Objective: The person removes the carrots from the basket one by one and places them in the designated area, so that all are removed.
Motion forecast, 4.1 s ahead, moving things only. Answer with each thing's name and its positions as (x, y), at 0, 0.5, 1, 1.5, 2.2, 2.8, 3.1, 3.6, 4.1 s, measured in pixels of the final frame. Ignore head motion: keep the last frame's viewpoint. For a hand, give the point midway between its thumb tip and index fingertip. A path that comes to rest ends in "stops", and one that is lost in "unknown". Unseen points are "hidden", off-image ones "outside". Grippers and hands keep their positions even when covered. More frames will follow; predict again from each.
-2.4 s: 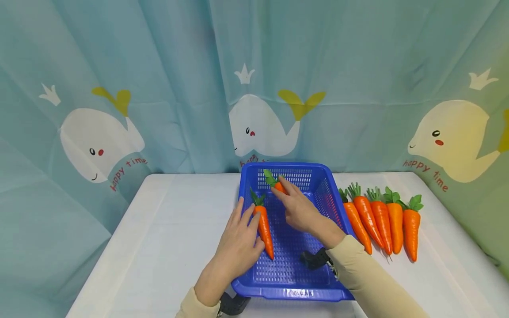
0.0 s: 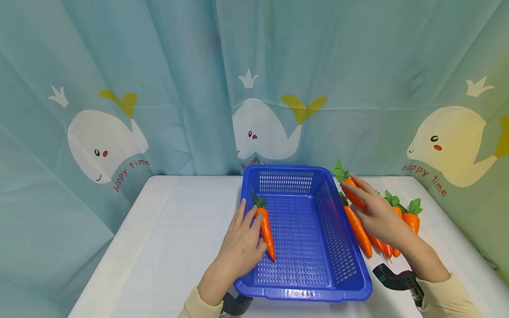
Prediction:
orange toy carrot with green leaves: (353, 193) (375, 196) (400, 206) (416, 217) (430, 225) (431, 231) (429, 233) (424, 235) (424, 239)
right hand: (348, 196) (371, 197) (393, 206) (409, 215) (425, 224) (430, 226) (429, 225) (425, 228) (423, 216)

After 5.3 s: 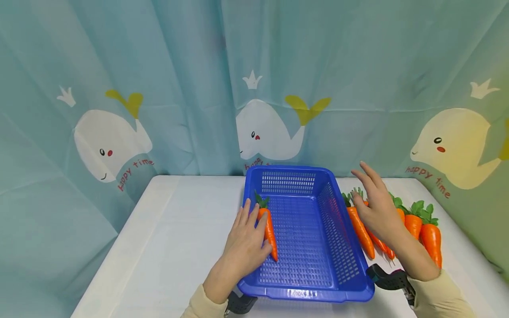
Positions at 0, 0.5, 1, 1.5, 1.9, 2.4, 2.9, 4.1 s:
right hand: (353, 182) (315, 185) (289, 194) (288, 201) (287, 202) (285, 204) (278, 207) (263, 221)

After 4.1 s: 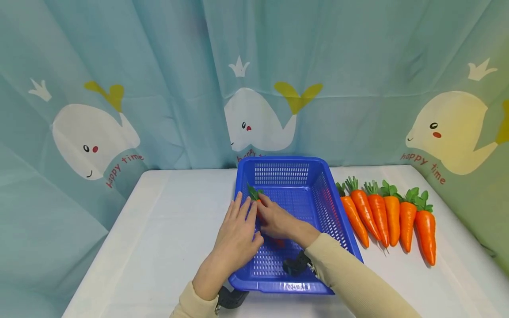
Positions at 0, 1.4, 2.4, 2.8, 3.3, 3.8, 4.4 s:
orange toy carrot with green leaves: (268, 218) (267, 209) (295, 198) (310, 195) (331, 192) (353, 193) (371, 201)
right hand: (256, 215) (263, 208) (293, 197) (309, 195) (331, 189) (353, 190) (371, 195)

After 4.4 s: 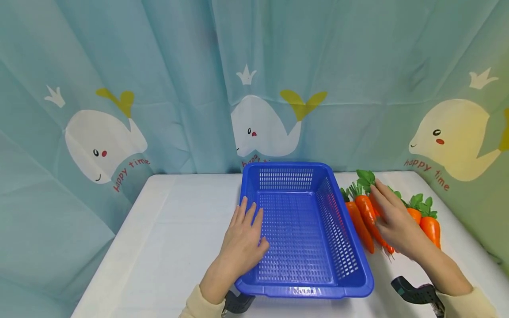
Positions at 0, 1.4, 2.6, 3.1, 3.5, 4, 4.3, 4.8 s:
orange toy carrot with green leaves: (376, 206) (441, 230) (450, 240) (445, 239) (444, 242) stops
right hand: (376, 200) (442, 221) (452, 233) (445, 230) unknown

